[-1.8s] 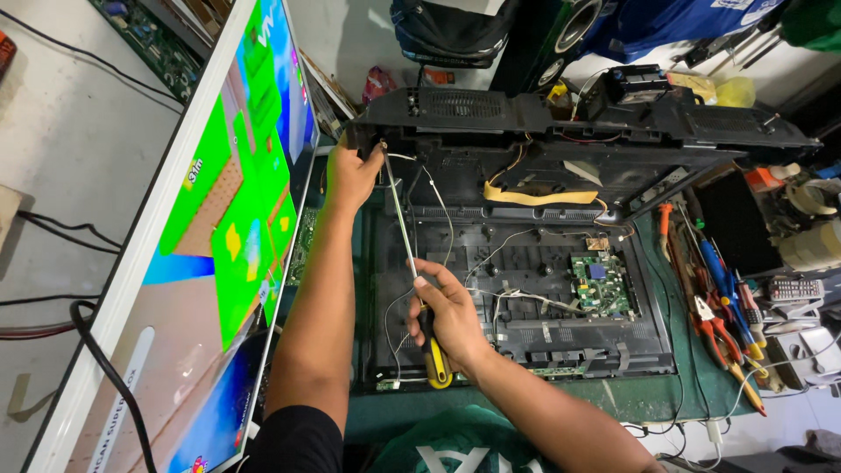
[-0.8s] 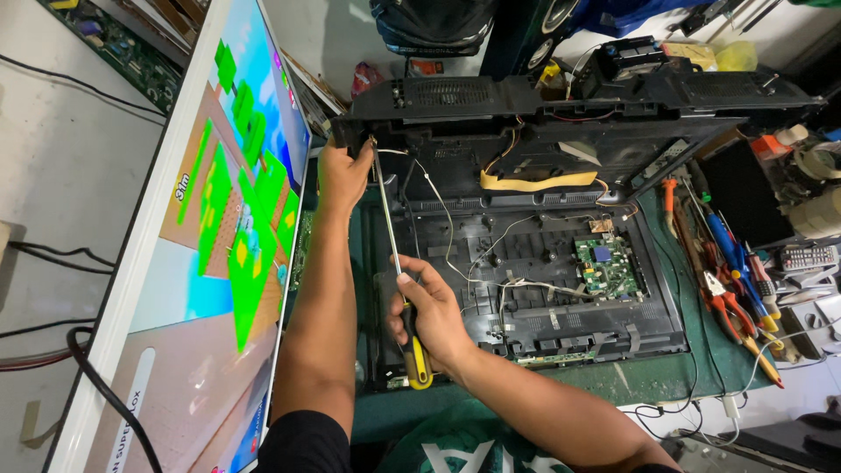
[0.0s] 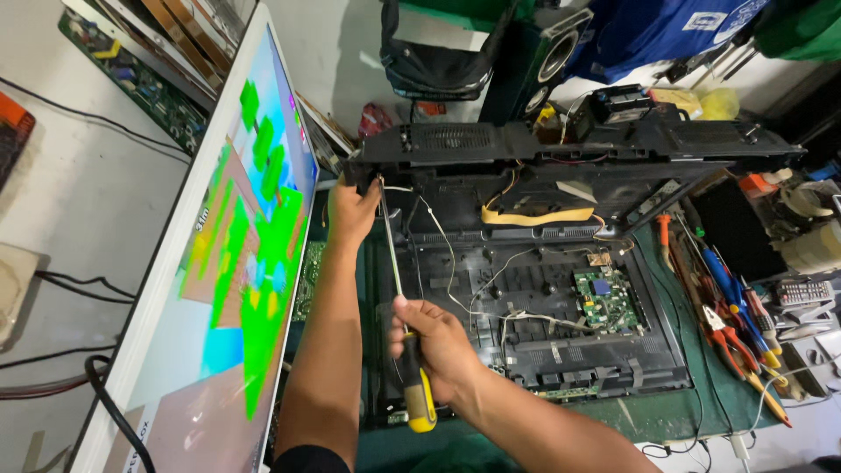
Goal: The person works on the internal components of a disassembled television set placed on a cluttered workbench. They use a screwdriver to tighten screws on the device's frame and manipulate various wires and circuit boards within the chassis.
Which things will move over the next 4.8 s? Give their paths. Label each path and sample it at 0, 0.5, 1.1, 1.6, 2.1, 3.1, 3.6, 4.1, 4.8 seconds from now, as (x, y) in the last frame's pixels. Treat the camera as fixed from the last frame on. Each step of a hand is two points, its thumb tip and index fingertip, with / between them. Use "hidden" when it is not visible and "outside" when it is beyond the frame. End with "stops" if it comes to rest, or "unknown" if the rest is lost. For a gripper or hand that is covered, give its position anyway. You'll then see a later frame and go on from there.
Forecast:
left hand: (382, 185)/(377, 179) (383, 184)/(380, 179) (374, 185)/(376, 175) (373, 182)/(377, 177) (374, 184)/(378, 176) (377, 182)/(380, 185) (382, 183)/(384, 181) (384, 179)/(387, 194) (389, 169)/(384, 151)
right hand: (397, 307)/(403, 324) (394, 301)/(383, 310) (394, 299)/(386, 310) (393, 298)/(381, 310) (394, 294)/(381, 310) (391, 319)/(373, 311) (392, 338)/(382, 337) (412, 343)/(385, 354) (418, 332)/(391, 353)

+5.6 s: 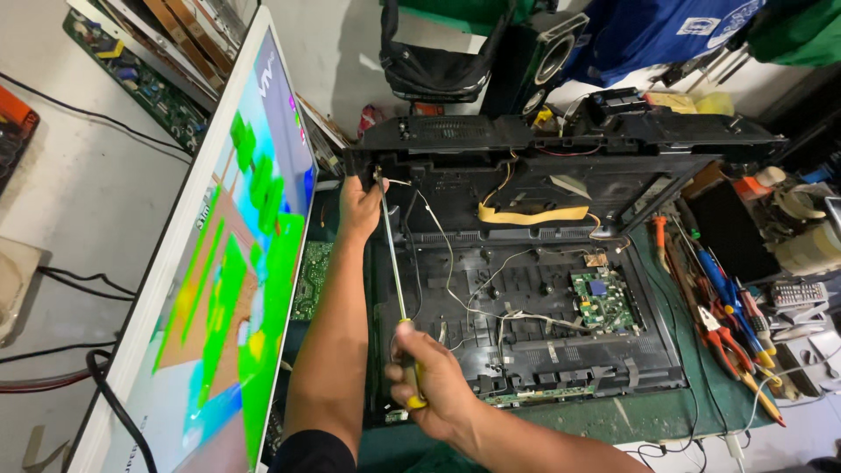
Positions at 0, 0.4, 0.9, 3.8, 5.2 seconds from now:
right hand: (407, 330)/(403, 350) (404, 330)/(405, 349) (412, 322)/(390, 348) (430, 322)/(404, 341) (409, 313)/(404, 311)

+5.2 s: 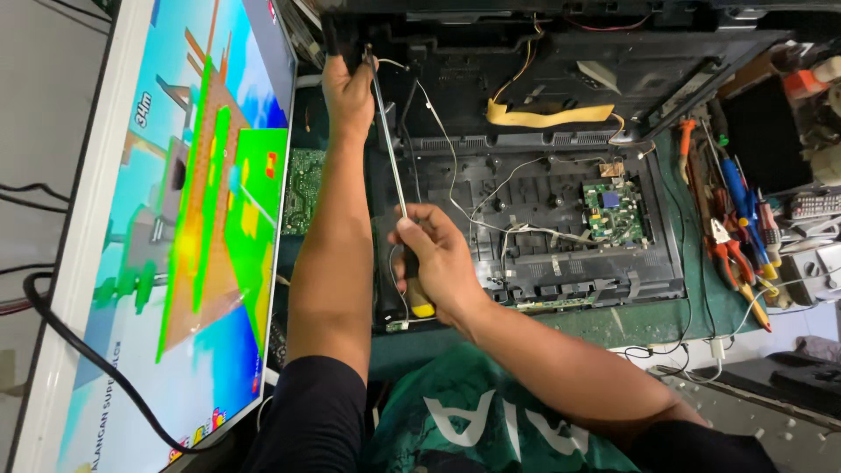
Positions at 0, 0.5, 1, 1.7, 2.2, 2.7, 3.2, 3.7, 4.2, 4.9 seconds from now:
long screwdriver with yellow and black handle: (401, 200) (398, 198) (387, 207) (391, 204) (397, 199) (386, 202) (385, 199) (383, 198) (444, 225) (574, 275)
left hand: (377, 55)/(373, 28) (374, 57)/(375, 27) (375, 60)/(366, 20) (374, 59)/(369, 28) (371, 60)/(365, 30) (373, 60)/(357, 26) (372, 62)/(369, 43) (373, 63)/(369, 43) (375, 49)/(353, 12) (370, 43)/(352, 12)
right hand: (404, 229)/(399, 226) (404, 214)/(394, 219) (396, 212)/(380, 220) (398, 200)/(385, 213) (399, 198)/(382, 210) (388, 193)/(381, 202) (388, 188)/(385, 165) (386, 183)/(384, 167) (458, 245)/(446, 228) (576, 296)/(576, 268)

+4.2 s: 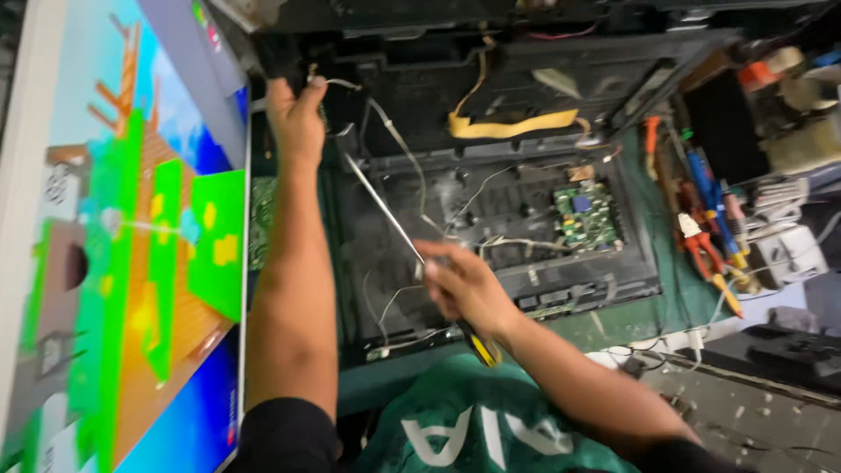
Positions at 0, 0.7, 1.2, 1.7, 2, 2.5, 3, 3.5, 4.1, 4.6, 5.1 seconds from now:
long screwdriver with yellow and black handle: (415, 252) (551, 291) (576, 287) (500, 298) (502, 295) (509, 302) (477, 322) (472, 321) (418, 281) (373, 241) (365, 238)
left hand: (325, 76)/(297, 39) (319, 70)/(297, 38) (310, 77)/(291, 50) (302, 174)/(285, 162) (365, 272)/(366, 266) (418, 256)/(415, 255) (396, 262)/(392, 250) (377, 262)/(373, 259) (336, 171)/(344, 176) (336, 143)/(332, 137) (333, 141)/(329, 136)
right hand: (431, 273)/(418, 255) (555, 313)/(553, 284) (574, 308)/(576, 281) (520, 348)/(513, 328) (521, 348)/(517, 332) (533, 359)/(528, 334) (514, 377)/(505, 344) (514, 369)/(503, 344) (438, 317)/(429, 295) (385, 272)/(375, 261) (375, 269)/(366, 255)

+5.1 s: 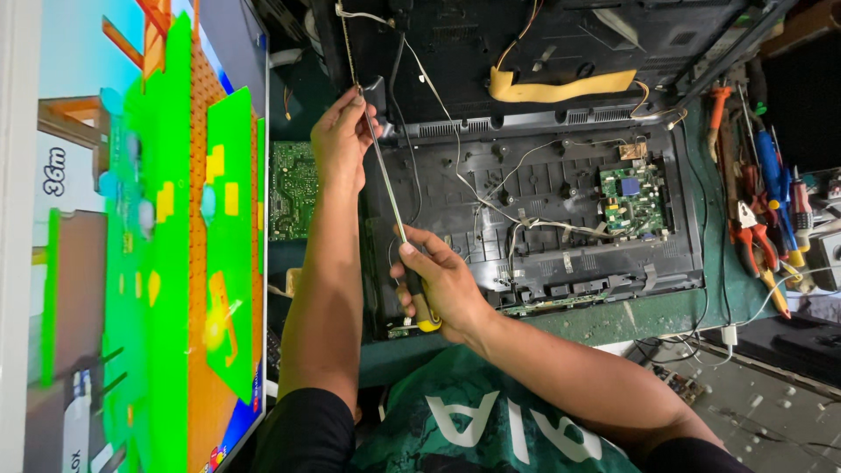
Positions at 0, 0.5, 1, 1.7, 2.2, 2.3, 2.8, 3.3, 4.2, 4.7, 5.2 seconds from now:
long screwdriver with yellow and black handle: (398, 221) (395, 219) (399, 216) (382, 211) (386, 212) (384, 213) (384, 213) (385, 209) (384, 218) (390, 229) (393, 229)
left hand: (365, 104)/(360, 96) (343, 99)/(332, 97) (370, 90)/(343, 66) (357, 93)/(351, 46) (365, 94)/(361, 49) (366, 97)/(362, 49) (370, 93)/(369, 57) (369, 92)/(366, 44) (354, 88)/(337, 68) (363, 88)/(338, 49) (362, 89)/(339, 47)
right hand: (408, 256)/(398, 238) (409, 243)/(393, 229) (404, 242)/(392, 252) (394, 245)/(365, 273) (389, 245)/(384, 275) (394, 244)/(377, 277) (396, 243)/(364, 273) (386, 248)/(380, 273) (394, 247)/(386, 271) (410, 248)/(381, 276) (400, 255)/(388, 273)

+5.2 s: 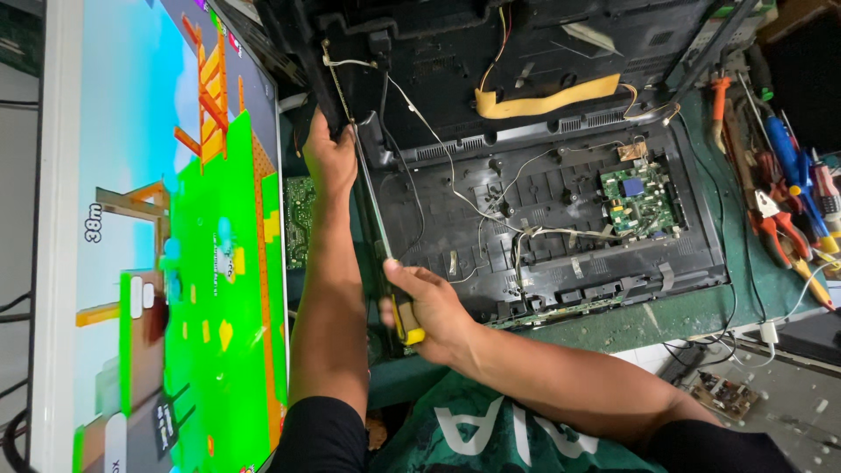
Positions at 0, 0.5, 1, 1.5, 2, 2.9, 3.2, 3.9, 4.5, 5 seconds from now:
long screwdriver with yellow and black handle: (385, 243) (384, 246) (386, 243) (383, 244) (385, 240) (455, 280) (566, 315) (770, 273) outside hidden
left hand: (352, 120)/(328, 85) (353, 121)/(330, 88) (350, 122)/(325, 90) (350, 122)/(326, 91) (348, 125)/(322, 94) (357, 147)/(324, 120) (396, 224)/(370, 206) (570, 350)/(573, 334) (592, 393)/(584, 373) (580, 401)/(568, 380)
right hand: (392, 267)/(385, 285) (402, 263)/(377, 284) (401, 258)/(385, 272) (386, 261)/(383, 258) (386, 238)/(379, 248) (467, 309)/(468, 314) (585, 353)/(594, 367) (764, 304)/(766, 304) outside outside

